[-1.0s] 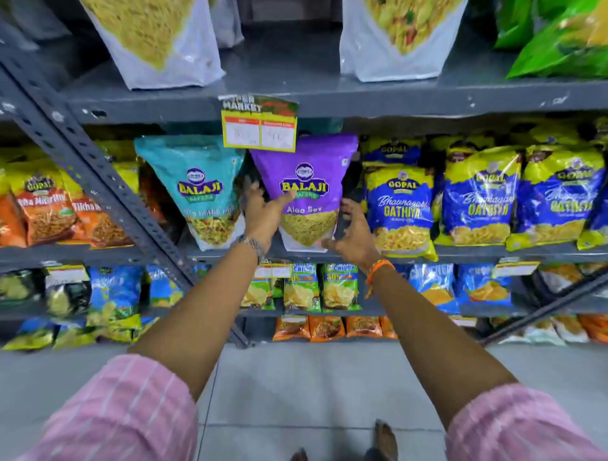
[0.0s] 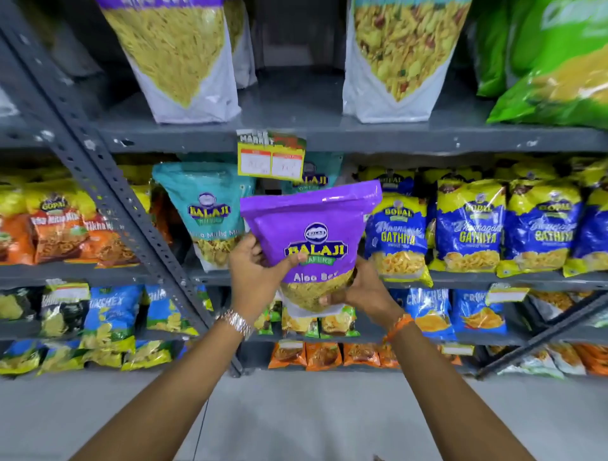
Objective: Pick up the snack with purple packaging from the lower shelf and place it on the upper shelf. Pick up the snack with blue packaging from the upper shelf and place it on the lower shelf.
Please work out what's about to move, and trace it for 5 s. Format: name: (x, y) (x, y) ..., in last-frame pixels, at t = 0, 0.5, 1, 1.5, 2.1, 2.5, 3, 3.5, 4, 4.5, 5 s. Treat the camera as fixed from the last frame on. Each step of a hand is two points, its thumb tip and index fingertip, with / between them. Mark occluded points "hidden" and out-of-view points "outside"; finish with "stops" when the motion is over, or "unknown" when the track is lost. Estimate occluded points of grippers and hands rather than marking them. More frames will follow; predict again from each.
purple Balaji Aloo Sev pouch: (313, 247) (307, 12) outside outside stops
teal Balaji Khatta Mitha Mix pouch: (399, 43) (399, 43) (399, 43) (399, 43) outside outside outside (405, 185) (322, 256) (309, 208) (304, 217)
left hand: (303, 258)/(282, 239) outside outside outside (387, 101)/(352, 55) (404, 100)/(347, 64) (467, 108)/(412, 83) (392, 283)/(347, 221) (332, 314)/(306, 284) (315, 252)/(285, 223) (307, 258)/(281, 228)
right hand: (323, 307)/(327, 265) (332, 140)/(349, 66) (281, 61)/(328, 25) (283, 63)/(331, 31) outside (420, 11)/outside (494, 10)/outside (408, 230)/(417, 195) (328, 267)/(334, 249) (314, 221)/(320, 204) (310, 232)/(318, 213)

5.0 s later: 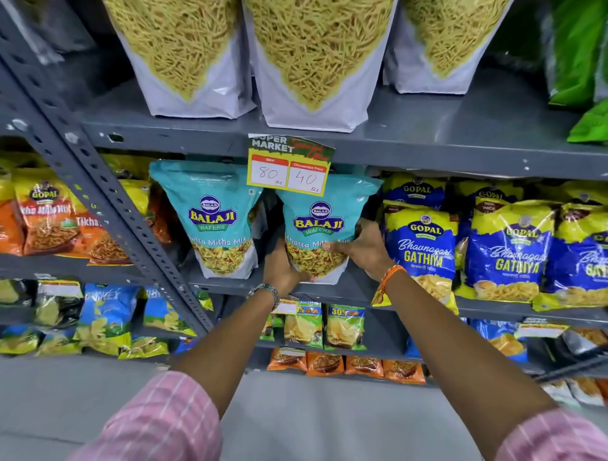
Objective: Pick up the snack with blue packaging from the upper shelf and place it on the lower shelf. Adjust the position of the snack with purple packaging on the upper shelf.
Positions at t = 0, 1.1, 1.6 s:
purple Balaji Aloo Sev pouch: (315, 38) outside outside
left hand: (318, 276)/(291, 239) (317, 107)/(262, 49) (457, 78)/(374, 27)
right hand: (325, 249)/(335, 227) outside outside

